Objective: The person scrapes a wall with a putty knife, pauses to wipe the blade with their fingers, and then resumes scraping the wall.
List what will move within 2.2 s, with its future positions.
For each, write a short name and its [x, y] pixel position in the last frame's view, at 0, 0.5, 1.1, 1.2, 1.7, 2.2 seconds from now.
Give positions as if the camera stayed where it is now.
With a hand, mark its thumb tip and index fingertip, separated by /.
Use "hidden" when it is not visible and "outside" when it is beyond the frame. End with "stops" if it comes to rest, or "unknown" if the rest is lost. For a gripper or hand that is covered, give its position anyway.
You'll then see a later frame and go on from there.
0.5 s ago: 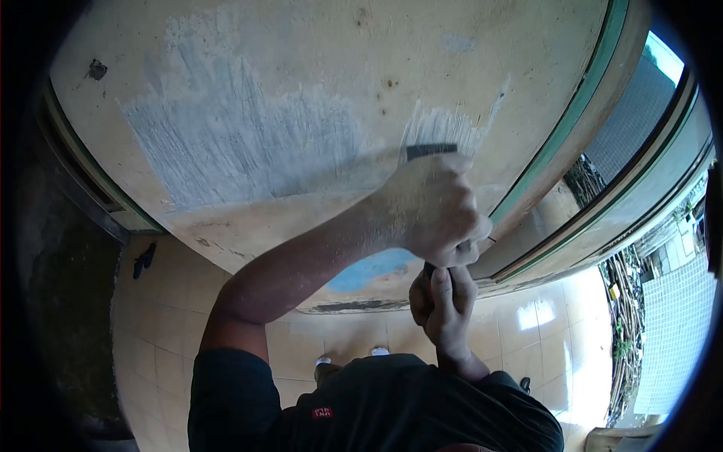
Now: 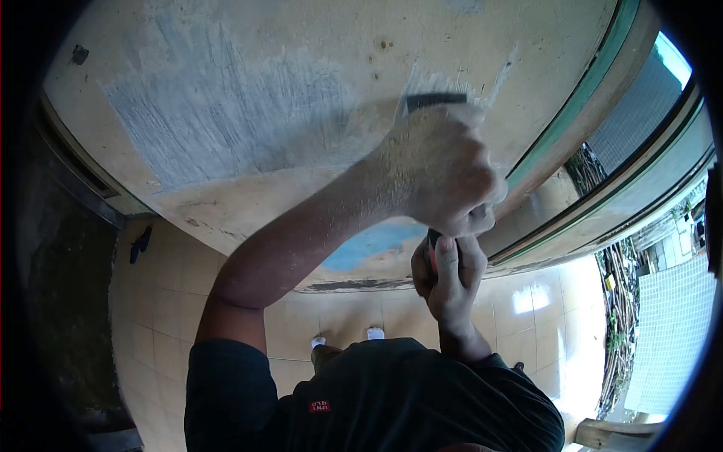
metal putty knife with dark handle: [436, 175] [440, 162] [441, 166] [446, 173] [437, 287] [398, 301]
left hand: [466, 204]/[452, 201] [470, 191]/[456, 190] [483, 180]/[468, 180] [479, 188]/[467, 187] [392, 249]/[391, 277] [398, 335]/[390, 310]
right hand: [443, 236]/[425, 241] [452, 228]/[429, 225] [454, 218]/[432, 212] [460, 226]/[438, 222] [444, 302]/[428, 304] [399, 320]/[388, 298]

